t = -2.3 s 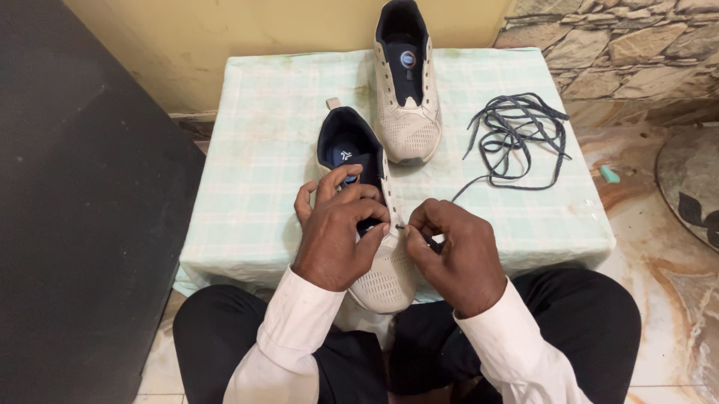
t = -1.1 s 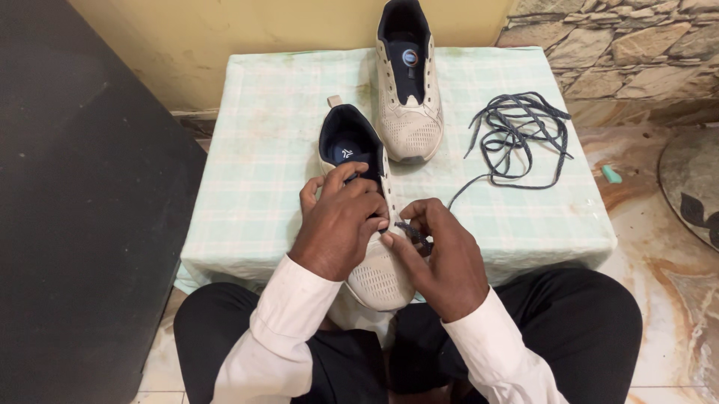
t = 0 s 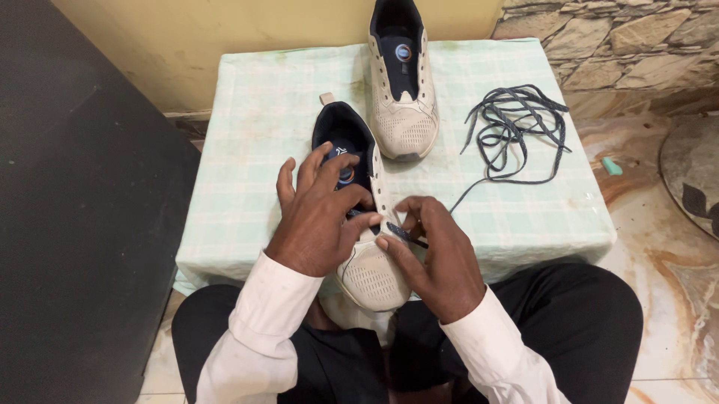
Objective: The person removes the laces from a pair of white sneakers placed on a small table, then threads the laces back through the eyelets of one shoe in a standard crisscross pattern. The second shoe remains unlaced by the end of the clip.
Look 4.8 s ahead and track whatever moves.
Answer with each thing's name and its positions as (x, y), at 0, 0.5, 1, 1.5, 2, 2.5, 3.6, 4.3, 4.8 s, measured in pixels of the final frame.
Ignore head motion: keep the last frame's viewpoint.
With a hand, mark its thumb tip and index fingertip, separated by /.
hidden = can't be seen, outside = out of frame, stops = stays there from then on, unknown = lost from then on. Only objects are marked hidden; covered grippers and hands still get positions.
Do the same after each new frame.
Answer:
dark blue shoelace: (395, 230) (394, 229) (356, 199) (391, 226) (349, 196) (393, 226) (349, 196) (348, 188) (362, 206)
left hand: (373, 219)/(363, 211) (367, 202)/(359, 197) (292, 140)/(284, 141) (359, 216)/(356, 212) (293, 144)/(283, 146) (360, 213)/(357, 200) (274, 125)/(256, 138) (268, 85)/(239, 90) (337, 197)/(303, 189)
right hand: (380, 242)/(402, 208) (377, 242)/(375, 196) (379, 244)/(376, 209) (378, 243)/(375, 206) (379, 246)/(375, 210) (380, 246)/(376, 209) (379, 245)/(374, 210) (378, 245)/(375, 211) (399, 245)/(402, 219)

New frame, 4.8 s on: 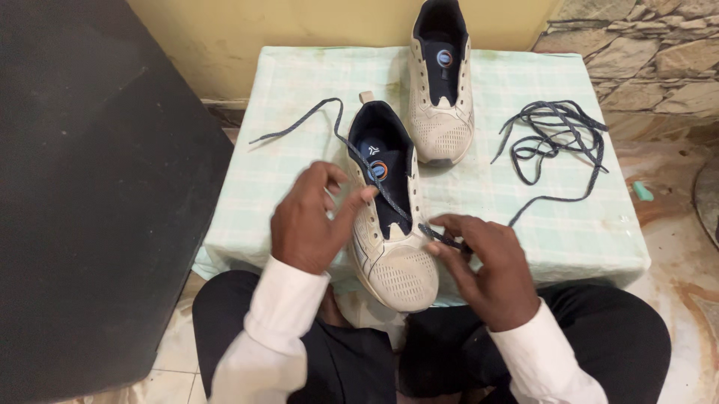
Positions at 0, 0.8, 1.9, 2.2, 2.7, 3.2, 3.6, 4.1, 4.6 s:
dark blue shoelace: (395, 206) (391, 203) (374, 167) (377, 189) (381, 203) (420, 231) (412, 210) (410, 224) (527, 215)
left hand: (371, 196)/(339, 186) (364, 188)/(340, 175) (330, 148)/(367, 147) (279, 122)/(301, 111) (229, 125)/(251, 115) (377, 196)/(398, 192) (433, 241)/(449, 224) (370, 182)/(341, 153) (350, 183)/(340, 160)
right hand: (429, 249)/(435, 224) (411, 182)/(413, 170) (393, 198)/(390, 163) (442, 242)/(440, 211) (489, 259)/(485, 242) (486, 235)/(482, 209) (434, 240)/(425, 219) (404, 174)/(403, 164) (364, 174)/(362, 170)

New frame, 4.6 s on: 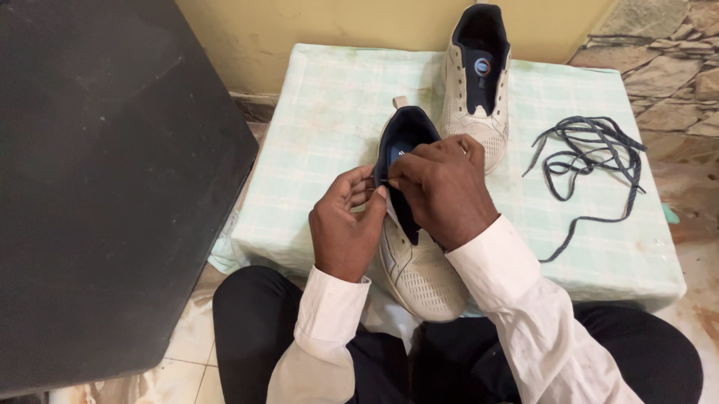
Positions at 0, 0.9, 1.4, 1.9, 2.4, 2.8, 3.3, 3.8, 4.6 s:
dark blue shoelace: (568, 236) (571, 234) (572, 232) (372, 170) (339, 141) (386, 174) (368, 152) (355, 130) (354, 159)
left hand: (382, 189)/(372, 165) (393, 195)/(384, 171) (380, 183)/(381, 179) (353, 160)/(354, 164) (231, 85)/(228, 88) (374, 173)/(380, 191) (340, 116)/(339, 127) (294, 52)/(294, 64) (316, 103)/(303, 100)
right hand: (398, 181)/(397, 177) (397, 177)/(393, 175) (402, 177)/(399, 162) (392, 195)/(388, 163) (393, 196)/(394, 160) (397, 198)/(397, 160) (396, 205)/(398, 160) (398, 204)/(395, 161) (401, 203)/(398, 157)

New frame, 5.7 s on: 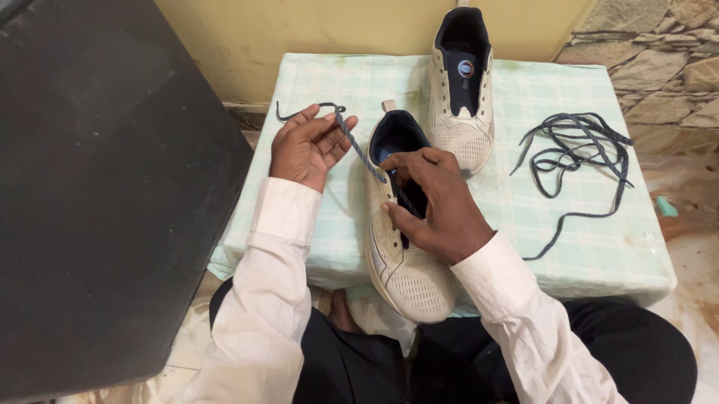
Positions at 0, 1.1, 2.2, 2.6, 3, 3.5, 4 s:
dark blue shoelace: (359, 150) (341, 122) (448, 242) (449, 249) (437, 248) (423, 296) (393, 280)
left hand: (325, 121)/(317, 108) (271, 29)/(266, 14) (369, 193)/(368, 170) (446, 264)/(453, 227) (443, 260)/(451, 238) (402, 304)/(392, 295) (305, 285)/(299, 277)
right hand: (389, 212)/(386, 165) (391, 209)/(389, 163) (458, 238)/(457, 225) (459, 254)/(458, 250) (442, 262)/(445, 262) (464, 305)/(463, 299) (502, 283)/(495, 272)

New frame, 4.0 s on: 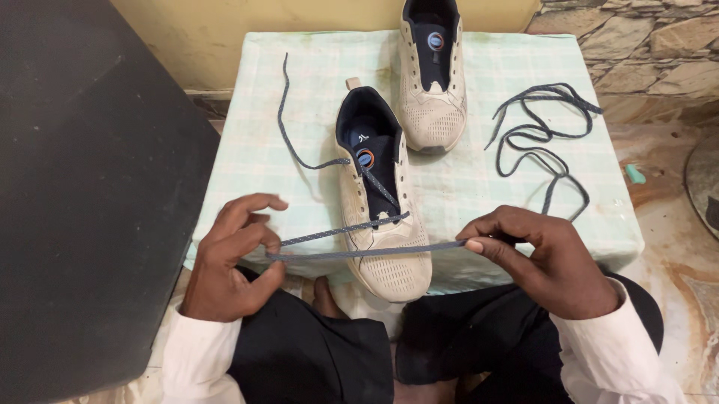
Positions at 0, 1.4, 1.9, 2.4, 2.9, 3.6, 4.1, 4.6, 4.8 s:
dark blue shoelace: (365, 252) (342, 236) (340, 240) (340, 238) (346, 237) (362, 258) (360, 258) (344, 234) (365, 253)
left hand: (276, 264)/(268, 256) (279, 256)/(290, 254) (299, 262)/(302, 258) (326, 272)/(323, 233) (362, 277)/(364, 273) (348, 233)/(347, 236) (354, 233)/(350, 237) (361, 230)/(353, 232) (359, 227)/(353, 220)
right hand: (473, 249)/(467, 239) (456, 275)/(450, 262) (426, 277)/(426, 246) (417, 274)/(413, 257) (392, 276)/(380, 256) (393, 234)/(399, 225) (384, 232)/(373, 216) stops

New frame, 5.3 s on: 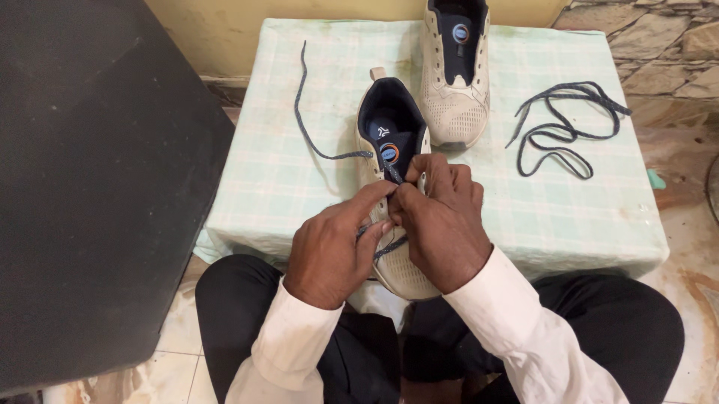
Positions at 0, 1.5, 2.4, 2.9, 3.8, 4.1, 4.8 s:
dark blue shoelace: (388, 247) (407, 239) (417, 229) (423, 226) (422, 225) (460, 174) (450, 177)
left hand: (387, 225)/(389, 179) (407, 190)/(408, 188) (421, 195)/(422, 190) (422, 195)/(419, 191) (420, 203)/(417, 197) (415, 204)/(416, 195) (409, 198)/(414, 195)
right hand: (403, 217)/(399, 212) (423, 207)/(438, 184) (430, 205)/(439, 184) (447, 189)/(448, 188) (445, 194)/(450, 188) (546, 104)/(556, 113) (481, 153)/(491, 150)

